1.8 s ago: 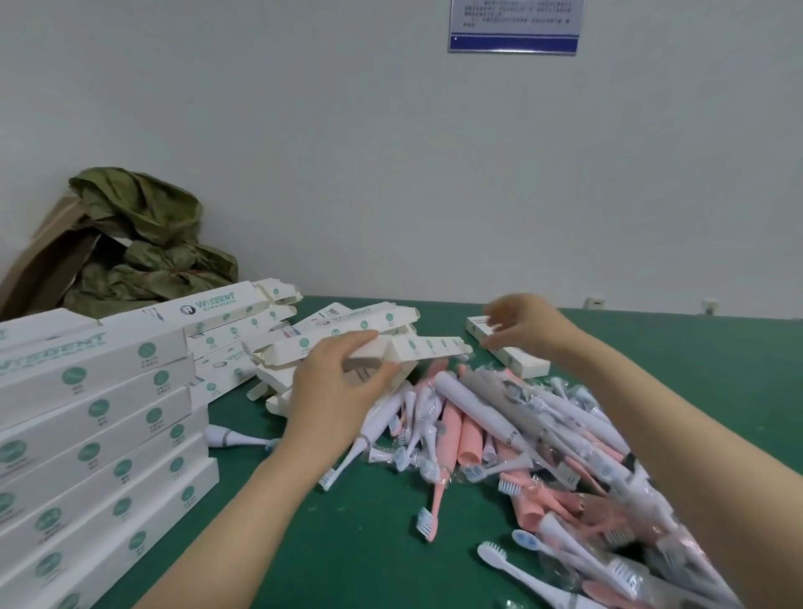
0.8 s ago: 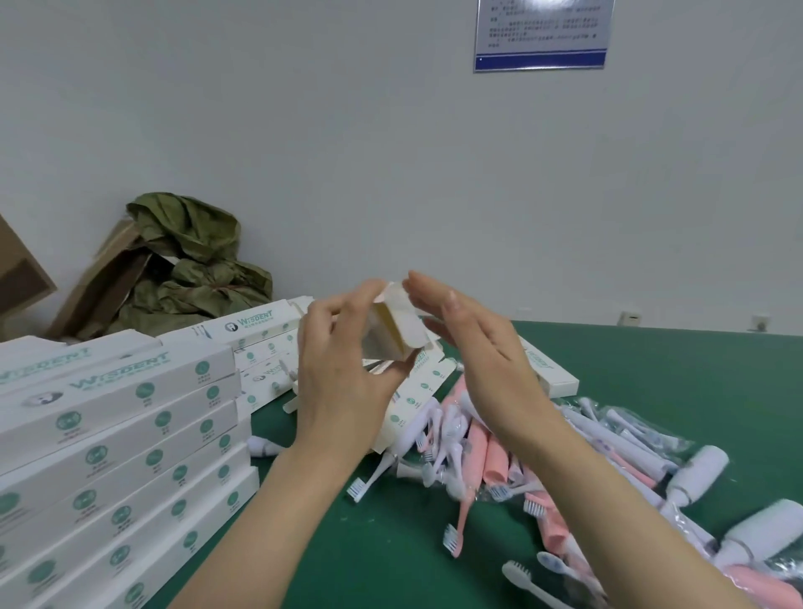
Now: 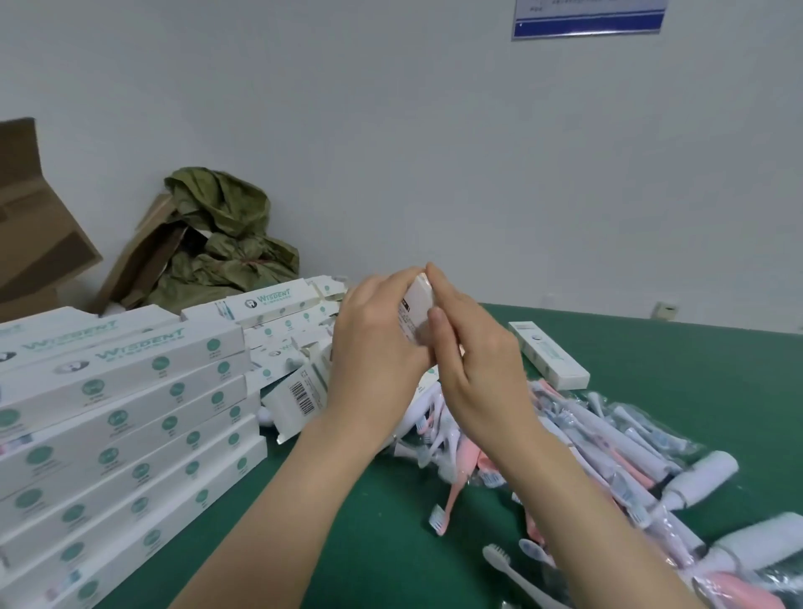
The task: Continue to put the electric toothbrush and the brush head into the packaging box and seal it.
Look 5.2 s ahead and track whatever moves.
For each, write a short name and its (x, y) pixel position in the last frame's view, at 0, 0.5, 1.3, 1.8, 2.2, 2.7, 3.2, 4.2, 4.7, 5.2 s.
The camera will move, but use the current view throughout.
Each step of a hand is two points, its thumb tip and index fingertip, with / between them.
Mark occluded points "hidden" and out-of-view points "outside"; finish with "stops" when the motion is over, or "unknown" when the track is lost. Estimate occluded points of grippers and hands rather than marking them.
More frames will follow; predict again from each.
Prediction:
white toothbrush packaging box: (418, 310) (384, 312) (441, 345) (446, 342) (374, 344) (359, 374) (389, 406) (376, 382) (390, 410) (383, 406)
white electric toothbrush: (537, 426) (537, 426) (537, 426) (537, 426) (537, 426) (512, 367) (490, 309) hidden hidden hidden
wrapped white brush head: hidden hidden hidden hidden hidden hidden (460, 509) (468, 392) (463, 371) hidden
left hand: (428, 312)/(422, 265) (357, 268)/(289, 248) (469, 377)/(466, 293) (505, 334)/(484, 319) (434, 275)/(421, 237) (425, 339)/(417, 298) (472, 360)/(461, 311) (440, 362)/(435, 310) (472, 414)/(473, 353) (462, 393)/(457, 337)
right hand: (432, 310)/(423, 262) (468, 317)/(453, 355) (504, 296)/(496, 292) (498, 303)/(492, 307) (539, 321)/(528, 332) (492, 352)/(500, 362) (495, 290)/(492, 290) (459, 387)/(442, 390) (461, 366)/(445, 354) (456, 359)/(441, 356)

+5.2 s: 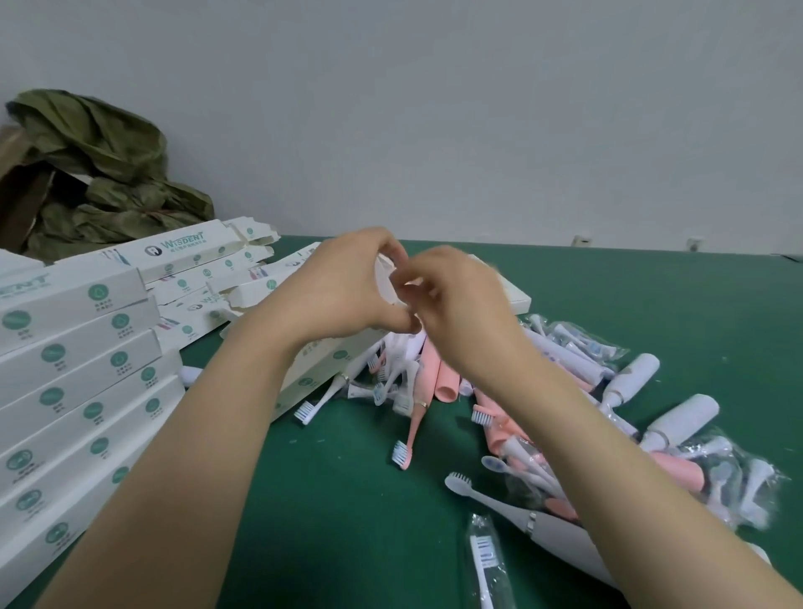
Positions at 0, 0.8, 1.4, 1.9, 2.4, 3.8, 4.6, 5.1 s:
white toothbrush packaging box: (333, 345) (317, 338) (351, 345) (359, 331) (357, 333) (406, 285) (380, 288) (334, 284)
wrapped white brush head: hidden (420, 333) (435, 262) (422, 244) hidden hidden hidden hidden
left hand: (419, 322)/(408, 262) (395, 313)/(376, 249) (430, 321)/(409, 255) (443, 314)/(418, 253) (454, 313)/(438, 246) (472, 265)/(446, 219) (433, 288)/(425, 273) (408, 293)/(413, 251)
right hand: (410, 286)/(393, 284) (410, 313)/(397, 317) (473, 230)/(468, 222) (457, 222)/(453, 215) (431, 250)/(423, 250) (457, 239)/(427, 219) (445, 258)/(449, 213) (409, 279)/(445, 205)

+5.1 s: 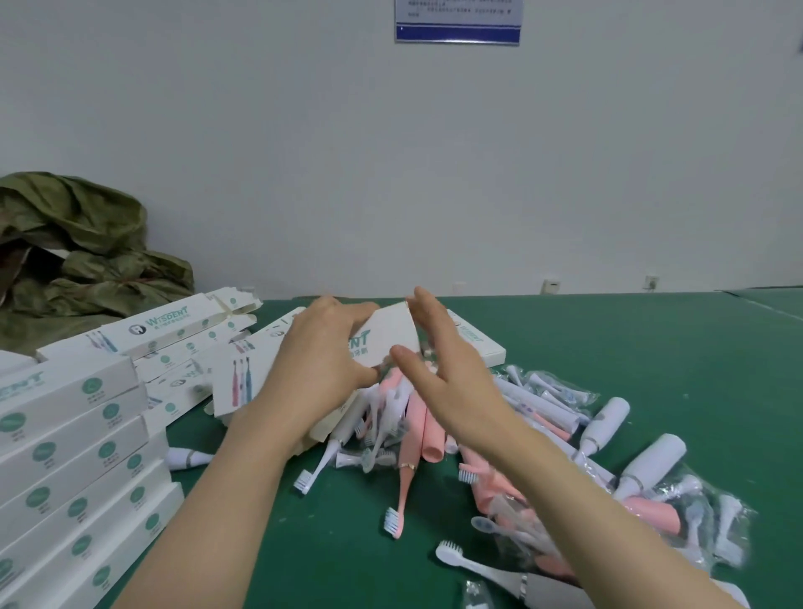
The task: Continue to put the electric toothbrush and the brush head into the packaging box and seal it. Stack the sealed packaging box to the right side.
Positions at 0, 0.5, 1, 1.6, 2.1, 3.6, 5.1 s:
white toothbrush packaging box: (316, 358) (328, 379) (361, 354) (367, 364) (334, 361) hidden (447, 316)
white toothbrush packaging box: (277, 354) (277, 354) (277, 354) (277, 354) hidden (286, 324) (337, 287)
left hand: (385, 361)/(387, 321) (413, 386)/(396, 322) (411, 358)/(384, 313) (426, 367)/(399, 328) (396, 366)/(392, 333) (307, 322)/(295, 283) (390, 321)/(370, 263)
right hand: (385, 349)/(413, 280) (412, 385)/(391, 312) (442, 334)/(435, 315) (450, 343)/(452, 338) (423, 366)/(415, 273) (393, 337)/(387, 309) (392, 269)/(369, 247)

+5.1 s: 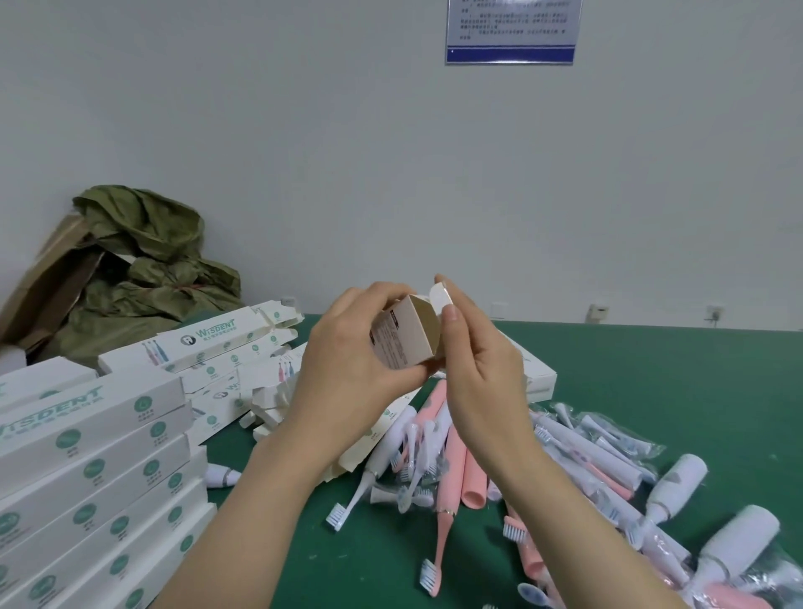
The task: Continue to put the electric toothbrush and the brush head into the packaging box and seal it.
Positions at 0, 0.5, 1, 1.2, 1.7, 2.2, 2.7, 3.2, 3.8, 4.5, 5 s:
white toothbrush packaging box: (401, 337) (409, 350) (413, 344) (404, 339) (389, 328) (405, 365) (405, 385) (387, 391) (335, 428) (328, 455) (323, 451)
pink electric toothbrush: (476, 475) (476, 475) (476, 475) (476, 475) (476, 475) (476, 475) (476, 475) (476, 475) (467, 479) (488, 306) (480, 316)
left hand: (443, 359)/(424, 295) (447, 367)/(444, 324) (450, 366)/(418, 327) (424, 350)/(412, 315) (354, 296)/(314, 257) (460, 397)/(449, 311) (460, 357)/(444, 378) (436, 390)/(434, 344) (412, 364)/(401, 330) (393, 404)/(384, 372) (399, 395)/(389, 361)
right hand: (447, 303)/(423, 278) (439, 313)/(411, 334) (427, 323)/(426, 289) (410, 332)/(418, 281) (448, 353)/(427, 389) (452, 299)/(439, 311) (473, 326)/(451, 350) (460, 322)/(433, 345) (465, 474)/(452, 472) (555, 275)/(539, 277) (546, 279)/(535, 260)

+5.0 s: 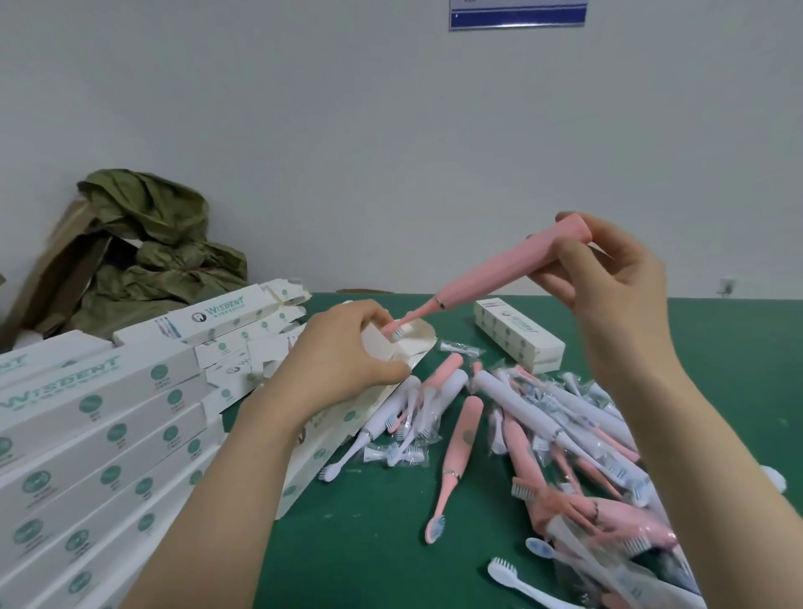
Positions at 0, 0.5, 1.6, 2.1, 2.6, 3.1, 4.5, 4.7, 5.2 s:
white toothbrush packaging box: (336, 414) (342, 395) (335, 410) (340, 413) (342, 412) (347, 408) (339, 409) stops
pink electric toothbrush: (489, 276) (401, 343) hidden (400, 349) (410, 361) (408, 368) hidden hidden hidden
wrapped pink brush head: hidden hidden hidden hidden (492, 379) (498, 341) hidden hidden hidden
wrapped pink brush head: hidden hidden hidden hidden hidden hidden (529, 383) (532, 378) (475, 302)
left hand: (409, 362)/(398, 329) (418, 346)/(407, 303) (409, 350)/(396, 308) (415, 354)/(404, 311) (422, 373)/(419, 328) (418, 385)/(420, 340) (417, 375)/(404, 316) stops
right hand: (557, 241)/(546, 222) (434, 304)/(431, 285) (497, 417)/(525, 414) (482, 381)/(489, 386) (503, 378)/(513, 381) (485, 334)/(490, 348) (520, 320)/(501, 325) (552, 369)/(555, 369) (469, 295)/(469, 312)

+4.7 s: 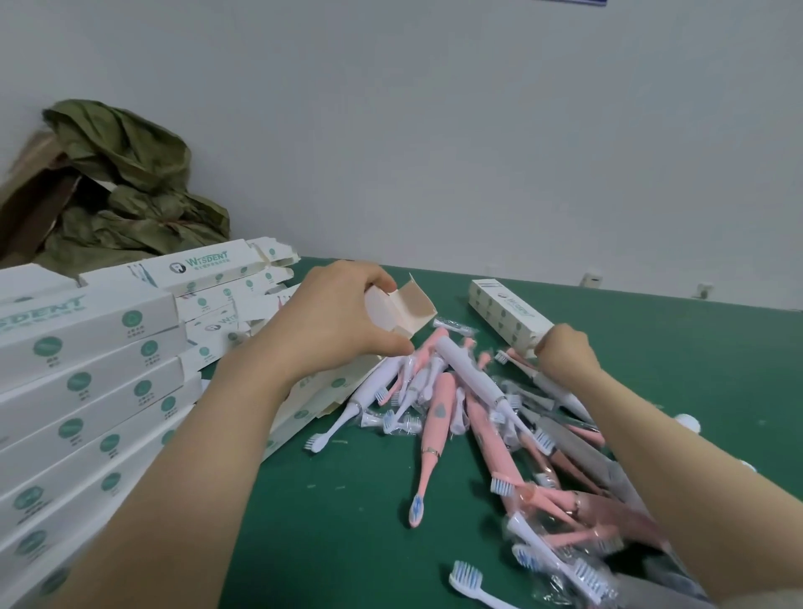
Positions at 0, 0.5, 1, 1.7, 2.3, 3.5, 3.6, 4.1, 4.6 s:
white toothbrush packaging box: (329, 374) (326, 373) (348, 386) (362, 367) (391, 328) (429, 289) (430, 289) (416, 290) (415, 342)
wrapped pink brush head: (522, 360) (485, 274) (435, 312) hidden hidden hidden hidden hidden hidden
left hand: (414, 340)/(404, 280) (415, 342)/(403, 283) (440, 359)/(431, 302) (436, 332)/(436, 272) (460, 318)/(432, 224) (460, 319)/(446, 263) (462, 318)/(447, 270) (421, 294)/(422, 255) (461, 372)/(464, 306)
right hand: (544, 353)/(545, 353) (477, 267)/(474, 286) (456, 303)/(439, 313) (415, 296)/(394, 297) (465, 253)/(431, 270) (460, 257)/(449, 235) (460, 260)/(451, 236) (441, 279)/(430, 244) (442, 373)/(443, 323)

